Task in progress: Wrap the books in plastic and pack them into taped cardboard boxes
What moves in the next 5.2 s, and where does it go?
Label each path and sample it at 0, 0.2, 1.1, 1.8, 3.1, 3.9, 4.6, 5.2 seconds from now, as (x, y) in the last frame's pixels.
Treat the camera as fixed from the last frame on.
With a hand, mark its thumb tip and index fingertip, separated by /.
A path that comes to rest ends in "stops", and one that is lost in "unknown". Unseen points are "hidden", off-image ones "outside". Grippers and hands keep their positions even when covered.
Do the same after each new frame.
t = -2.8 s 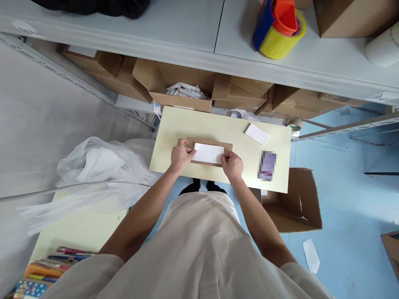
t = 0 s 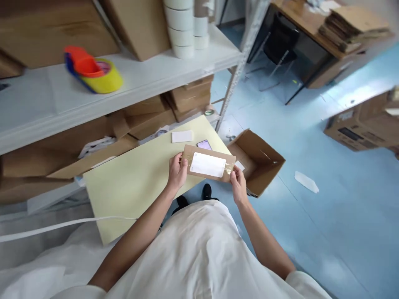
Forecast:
small cardboard parcel with white label: (208, 164) (252, 167) hidden hidden hidden hidden hidden hidden
book with American flag cover: hidden hidden hidden outside outside outside outside (95, 233)
left hand: (185, 159)/(184, 154) (235, 154)/(231, 151) (133, 205)/(138, 201) outside outside outside outside (122, 236)/(128, 226)
right hand: (231, 173)/(231, 165) (269, 179)/(268, 174) (177, 184)/(180, 178) (86, 263)/(88, 252) outside outside outside/(83, 292) (134, 181)/(139, 180)

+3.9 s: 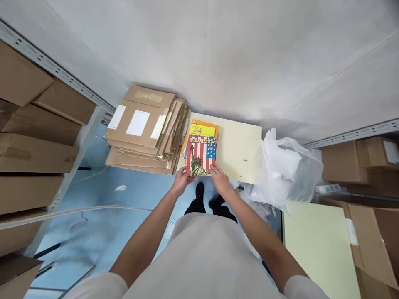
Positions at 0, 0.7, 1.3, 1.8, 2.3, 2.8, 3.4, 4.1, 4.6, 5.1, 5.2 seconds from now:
book with American flag cover: (201, 155) (342, 256) outside outside outside outside outside outside outside outside outside
left hand: (193, 169)/(190, 168) (291, 230)/(281, 217) outside/(337, 286) (350, 281)/(333, 265) outside outside outside outside outside outside outside
right hand: (215, 175)/(206, 171) (335, 266)/(317, 240) outside outside outside unknown

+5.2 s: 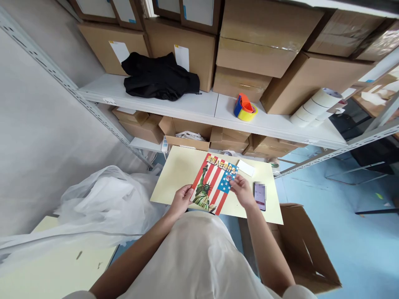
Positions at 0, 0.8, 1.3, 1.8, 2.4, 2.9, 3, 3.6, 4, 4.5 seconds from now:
book with American flag cover: (213, 184) (204, 182) (191, 172) (183, 164) (181, 163) (180, 162) stops
orange, blue and yellow tape dispenser: (245, 107) (245, 107) (245, 107) (245, 107) (245, 107) (245, 107) (245, 107) (245, 107) (249, 107) (238, 178)
left hand: (195, 188)/(196, 187) (189, 186)/(188, 187) (177, 174)/(178, 169) (171, 167)/(172, 163) (170, 168)/(170, 161) (172, 169)/(169, 162) (176, 166)/(172, 157) (237, 118)/(231, 112) (250, 112)/(243, 102) (239, 185)/(233, 175)
right hand: (229, 181)/(228, 176) (211, 188)/(211, 182) (196, 176)/(198, 171) unknown

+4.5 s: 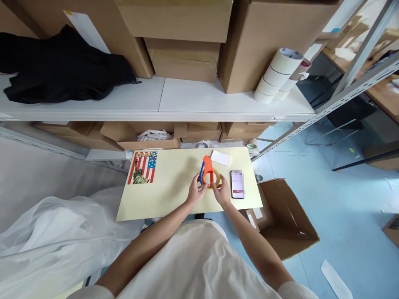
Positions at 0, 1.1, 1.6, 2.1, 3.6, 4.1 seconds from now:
orange, blue and yellow tape dispenser: (209, 174) (213, 179) stops
translucent plastic wrapping sheet: (41, 262) (41, 262) (41, 262) (41, 262) (64, 196) (154, 186)
left hand: (208, 184)/(201, 173) (181, 201)/(180, 198) (127, 236)/(125, 232) outside outside (102, 196)/(108, 193)
right hand: (213, 182)/(219, 174) (206, 193)/(205, 183) (159, 208)/(151, 205) (57, 271)/(44, 273) outside/(23, 199) (185, 179)/(190, 176)

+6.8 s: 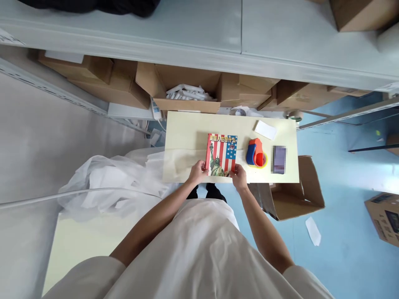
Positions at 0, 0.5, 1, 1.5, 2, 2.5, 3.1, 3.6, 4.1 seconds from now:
book with American flag cover: (221, 154) (232, 163) (232, 164) (233, 164) (242, 160) (224, 161) (224, 159) (235, 158) (223, 150)
translucent plastic wrapping sheet: (190, 164) (190, 164) (202, 166) (206, 166) (211, 168) (205, 166) (208, 164) (217, 162) (211, 157)
left hand: (206, 171)/(207, 167) (219, 179)/(220, 171) (222, 180)/(224, 169) (226, 180)/(224, 168) (249, 174)/(244, 165) (215, 163)/(216, 162) (219, 171)/(214, 161) (225, 170)/(224, 157) (214, 161)/(217, 159)
right hand: (229, 171)/(231, 166) (243, 178)/(242, 172) (238, 170)/(242, 163) (240, 175)/(238, 167) (243, 179)/(245, 166) (221, 178)/(225, 164) (229, 173)/(232, 165) (241, 168)/(242, 161) (215, 161)/(221, 153)

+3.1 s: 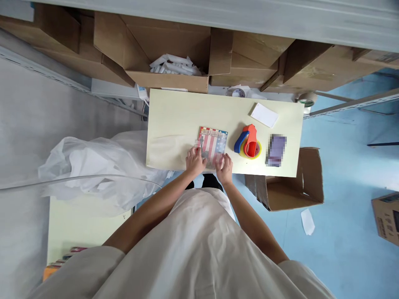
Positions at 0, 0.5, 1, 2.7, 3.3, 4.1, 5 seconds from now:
book with American flag cover: (211, 147) (222, 146) (208, 136) (186, 137) (178, 127) (168, 111) (168, 111)
translucent plastic wrapping sheet: (192, 151) (202, 150) (194, 144) (184, 145) (178, 134) (167, 121) (167, 121)
left hand: (205, 159)/(202, 149) (213, 159)/(213, 145) (198, 148)/(203, 146) unknown
right hand: (216, 163)/(220, 154) (227, 157)/(231, 150) (198, 149)/(205, 139) (193, 154)/(200, 146) (185, 147)/(192, 138) (186, 162)/(191, 155) (165, 207)/(166, 200)

